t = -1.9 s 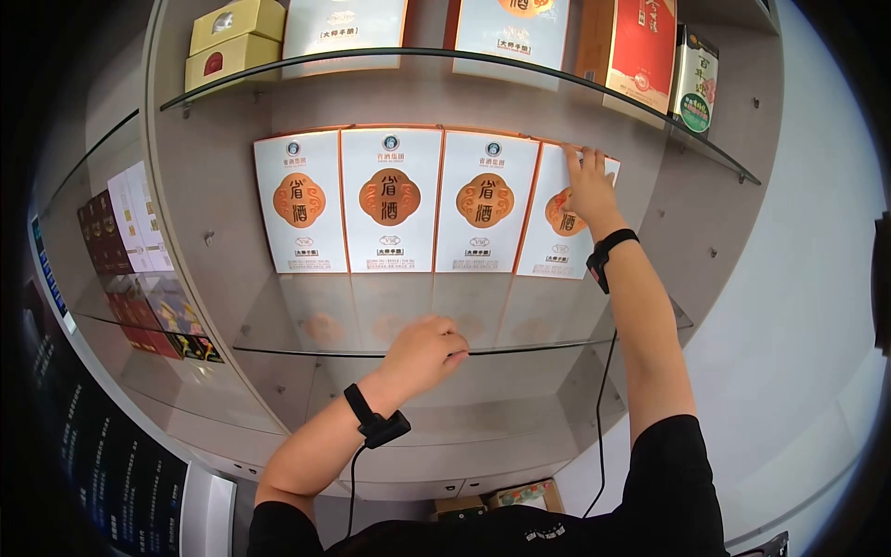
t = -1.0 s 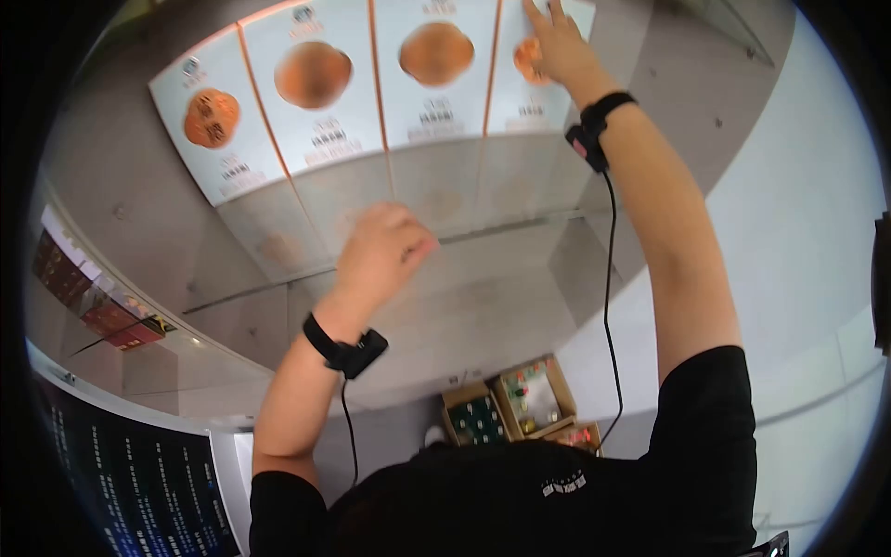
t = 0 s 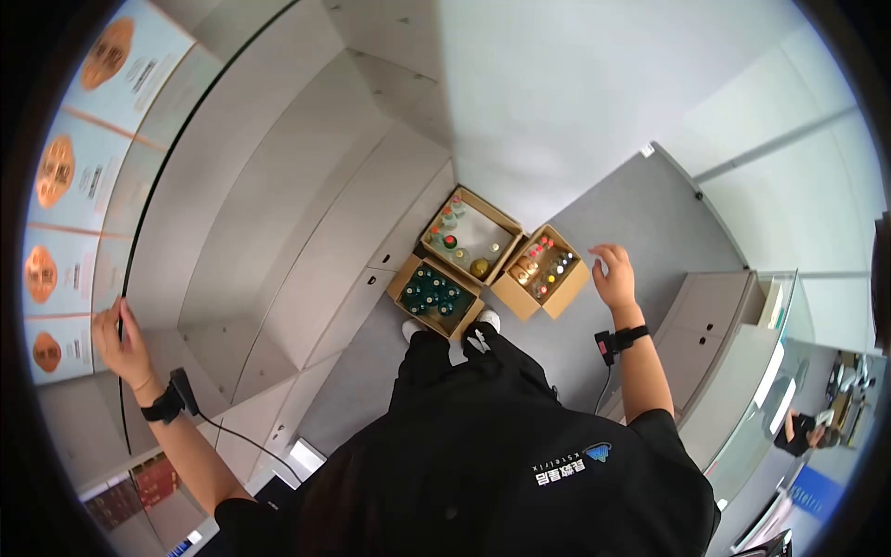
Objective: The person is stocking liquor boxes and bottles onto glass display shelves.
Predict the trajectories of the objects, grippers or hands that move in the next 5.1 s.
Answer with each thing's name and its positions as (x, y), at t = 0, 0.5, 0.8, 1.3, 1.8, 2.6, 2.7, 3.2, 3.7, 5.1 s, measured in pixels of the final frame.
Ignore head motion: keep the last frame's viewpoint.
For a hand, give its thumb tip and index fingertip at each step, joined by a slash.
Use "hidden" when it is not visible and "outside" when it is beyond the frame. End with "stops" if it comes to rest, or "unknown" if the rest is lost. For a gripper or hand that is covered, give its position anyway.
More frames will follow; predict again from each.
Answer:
teal liquor bottle with gold neck: (444, 308) (444, 308) (444, 308) (444, 308) (444, 308) (451, 312) (452, 312) (455, 321) (434, 345) (310, 421)
left hand: (121, 302)/(116, 298) (112, 299)/(107, 296) (116, 303)/(112, 301) (280, 404)/(279, 399) (381, 437)/(381, 433) (433, 453)/(435, 455) (436, 458)/(437, 458) (434, 446)/(435, 445) (418, 432)/(417, 426) (323, 463)/(291, 429)
right hand: (598, 263)/(592, 253) (593, 326)/(589, 321) (572, 332)/(568, 328) (499, 343)/(494, 337) (449, 343)/(446, 339) (457, 322)/(455, 315) (458, 320)/(456, 314) (462, 331)/(460, 326) (443, 351)/(444, 347) (277, 425)/(269, 414)

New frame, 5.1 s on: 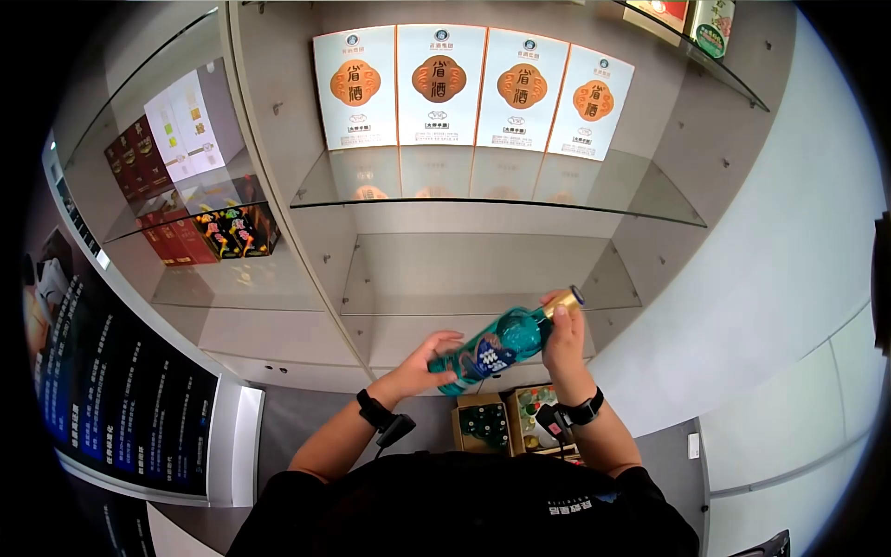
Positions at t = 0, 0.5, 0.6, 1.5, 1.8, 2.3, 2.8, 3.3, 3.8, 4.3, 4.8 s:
teal liquor bottle with gold neck: (498, 345) (493, 372) (492, 371) (397, 247) (388, 239) (384, 234) (385, 223) (375, 216) (371, 213) (366, 209) (365, 207)
left hand: (455, 377)/(461, 338) (492, 406)/(483, 354) (495, 401)/(480, 352) (413, 262)/(393, 243) (402, 254)/(383, 238) (397, 248)/(379, 232) (395, 242)/(375, 225) (385, 234)/(365, 226) (377, 231)/(359, 222) (373, 227)/(355, 217) (372, 224)/(356, 223)
right hand: (547, 311)/(537, 305) (502, 346)/(500, 337) (504, 351)/(502, 335) (561, 358)/(558, 355) (559, 369)/(556, 365) (554, 372)/(552, 369) (554, 394)/(551, 391) (558, 406)/(556, 403) (560, 411)/(558, 408) (560, 415)/(558, 411) (563, 418)/(560, 415)

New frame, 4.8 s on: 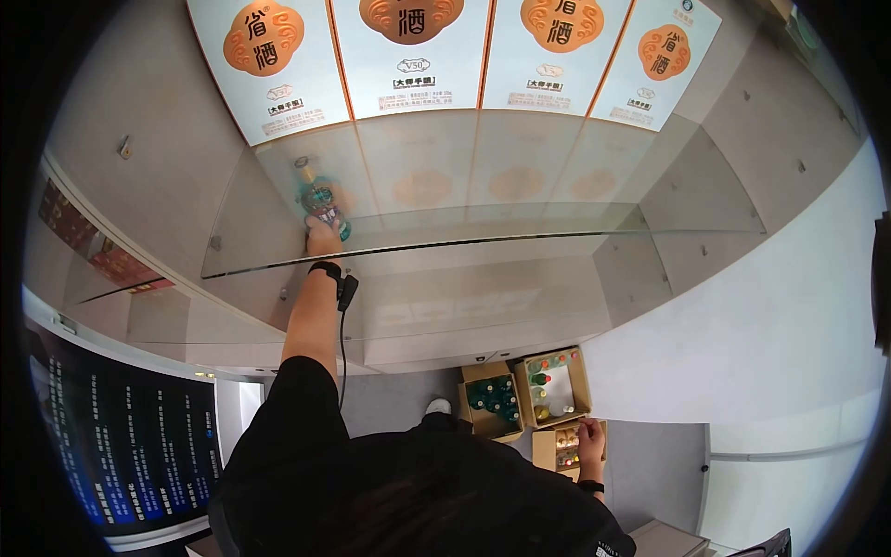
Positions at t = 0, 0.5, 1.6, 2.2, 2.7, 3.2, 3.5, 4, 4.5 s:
teal liquor bottle with gold neck: hidden hidden (535, 379) (492, 385) (491, 387) (519, 411) (538, 434) (542, 424) (536, 344)
left hand: (336, 219)/(316, 223) (333, 215)/(314, 222) (512, 388)/(510, 384) (490, 390)/(487, 382) (484, 388)/(479, 388) (507, 414)/(500, 414) (533, 437)/(527, 429) (559, 440)/(560, 418) (514, 391)/(509, 344)
right hand: (582, 425)/(579, 421) (584, 431)/(582, 429) (561, 453)/(558, 451) (529, 504)/(526, 504) (531, 480)/(529, 478) (523, 445)/(532, 428) (534, 453)/(549, 410) (534, 439)/(542, 398) (525, 386)/(519, 349)

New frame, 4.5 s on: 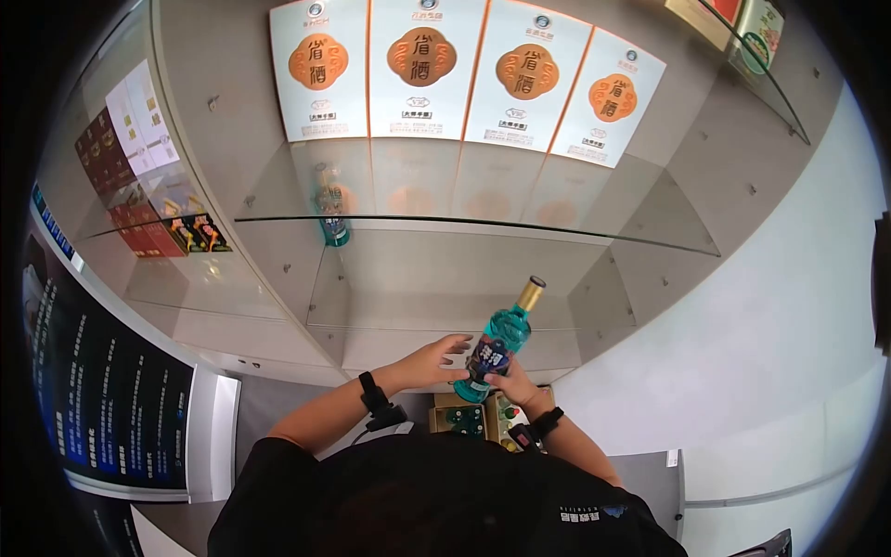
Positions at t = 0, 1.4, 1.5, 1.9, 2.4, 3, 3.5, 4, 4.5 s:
teal liquor bottle with gold neck: (497, 347) (374, 276) (369, 275) (361, 271) (360, 255) (359, 218) (360, 205) (363, 203) (363, 197)
left hand: (469, 374)/(470, 336) (385, 296)/(365, 264) (380, 295)/(361, 265) (372, 292)/(353, 261) (371, 275)/(355, 247) (364, 235)/(348, 212) (364, 224)/(345, 216) (367, 220)/(345, 218) (398, 231)/(389, 236)
right hand: (481, 377)/(480, 346) (488, 356)/(494, 336) (494, 359)/(501, 340) (509, 377)/(516, 362) (519, 398)/(525, 386) (531, 410)/(536, 400) (534, 422)/(539, 412) (533, 434)/(538, 425) (533, 435)/(537, 428)

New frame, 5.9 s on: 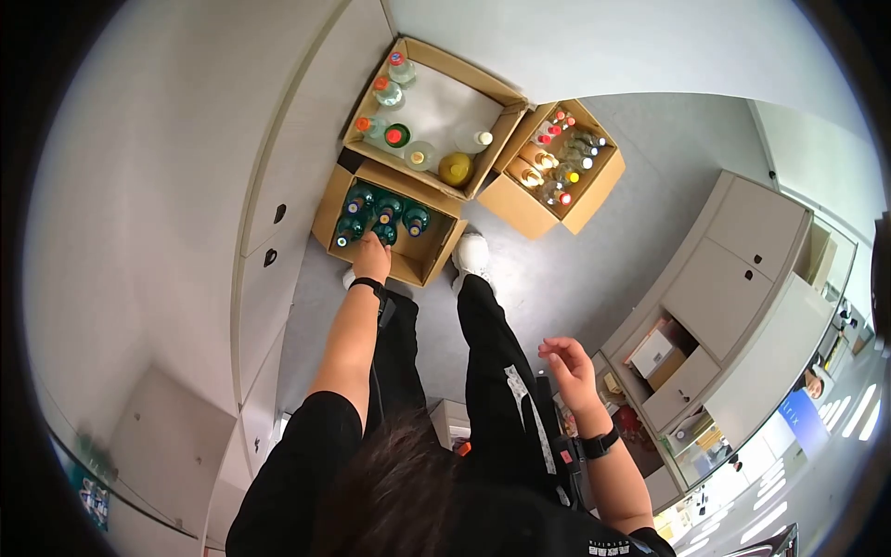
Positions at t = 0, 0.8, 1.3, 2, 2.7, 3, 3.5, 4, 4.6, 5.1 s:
teal liquor bottle with gold neck: (384, 233) (371, 315) outside hidden hidden hidden (139, 532) (130, 516) (104, 498) (93, 479)
left hand: (389, 246)/(373, 239) (361, 340)/(348, 332) outside unknown

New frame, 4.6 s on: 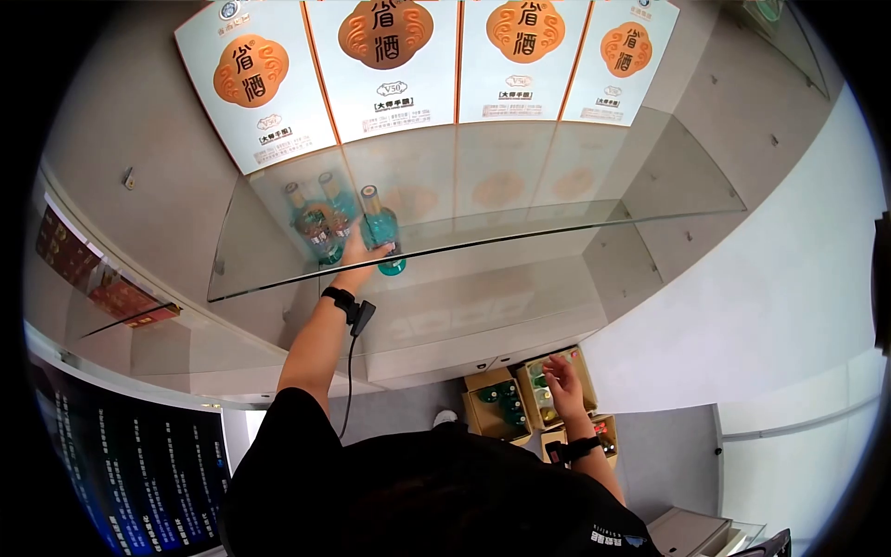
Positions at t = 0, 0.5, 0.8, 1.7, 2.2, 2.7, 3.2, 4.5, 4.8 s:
teal liquor bottle with gold neck: (338, 212) (338, 212) (338, 212) (338, 212) (338, 212) (333, 199) (361, 198) stops
teal liquor bottle with gold neck: (381, 233) (378, 220) (374, 215) (370, 204) (382, 200) stops
left hand: (391, 246)/(364, 215) (386, 234)/(355, 226) (383, 229)/(363, 240) (376, 218)/(365, 236) (376, 200)/(360, 206) (371, 185)/(359, 188) (369, 183)/(356, 177) (462, 427)/(460, 427) (462, 425)/(460, 426)
right hand: (546, 376)/(550, 358) (550, 381)/(554, 363) (553, 383)/(557, 365) (565, 401)/(568, 387) (570, 410)/(572, 398) (568, 409)/(570, 398) (568, 406)/(570, 396) (524, 410)/(527, 408) (524, 413)/(525, 413)

